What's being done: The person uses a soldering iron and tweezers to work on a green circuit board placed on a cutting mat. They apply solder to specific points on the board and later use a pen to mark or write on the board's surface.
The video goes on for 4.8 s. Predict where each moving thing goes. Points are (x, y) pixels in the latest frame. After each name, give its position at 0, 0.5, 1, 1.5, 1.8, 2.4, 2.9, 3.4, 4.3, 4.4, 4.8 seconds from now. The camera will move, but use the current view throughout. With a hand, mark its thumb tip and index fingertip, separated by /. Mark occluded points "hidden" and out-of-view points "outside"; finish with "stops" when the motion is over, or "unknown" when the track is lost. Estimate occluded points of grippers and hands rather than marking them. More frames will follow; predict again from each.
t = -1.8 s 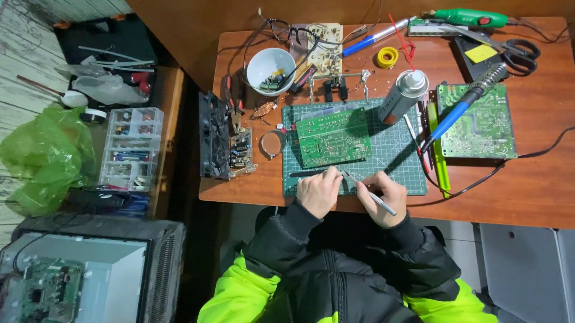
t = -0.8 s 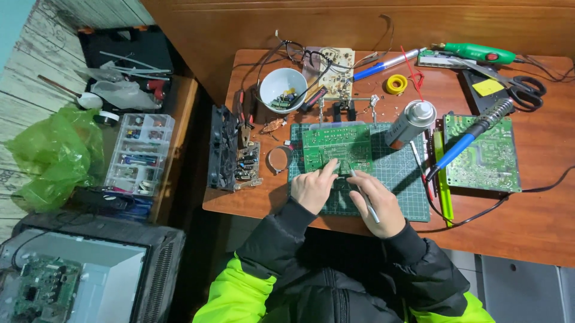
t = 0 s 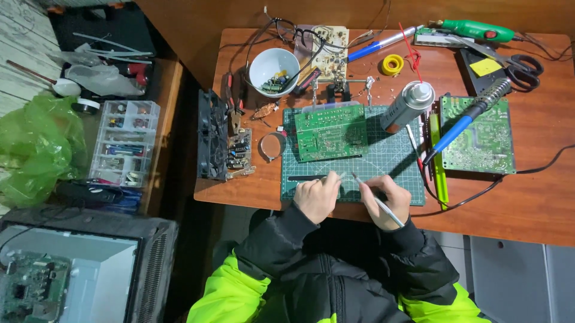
silver craft knife: (381, 204) (378, 203) (371, 205) (371, 207) (370, 208) (368, 209) (364, 208) (359, 208) (370, 208) (372, 209) (377, 208)
right hand: (362, 185)/(362, 187) (359, 185)/(360, 187) (354, 189)/(356, 190) (353, 190)/(357, 194) (353, 190)/(356, 195) (354, 190)/(357, 196) (352, 189)/(356, 196) (349, 189)/(353, 195) (353, 192)/(355, 195) (355, 191)/(357, 195) (365, 189)/(370, 197)

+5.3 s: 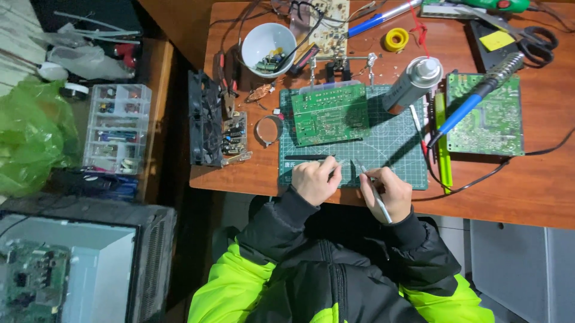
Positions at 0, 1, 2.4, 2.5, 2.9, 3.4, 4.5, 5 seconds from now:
silver craft knife: (376, 195) (364, 197) (361, 199) (360, 199) (358, 197) (359, 196) (363, 196) (383, 195)
right hand: (363, 176)/(364, 178) (355, 181)/(356, 186) (350, 177)/(354, 185) (349, 177)/(353, 185) (347, 177)/(351, 184) (349, 179)/(350, 183) (354, 178)/(352, 183) (373, 177)/(373, 178)

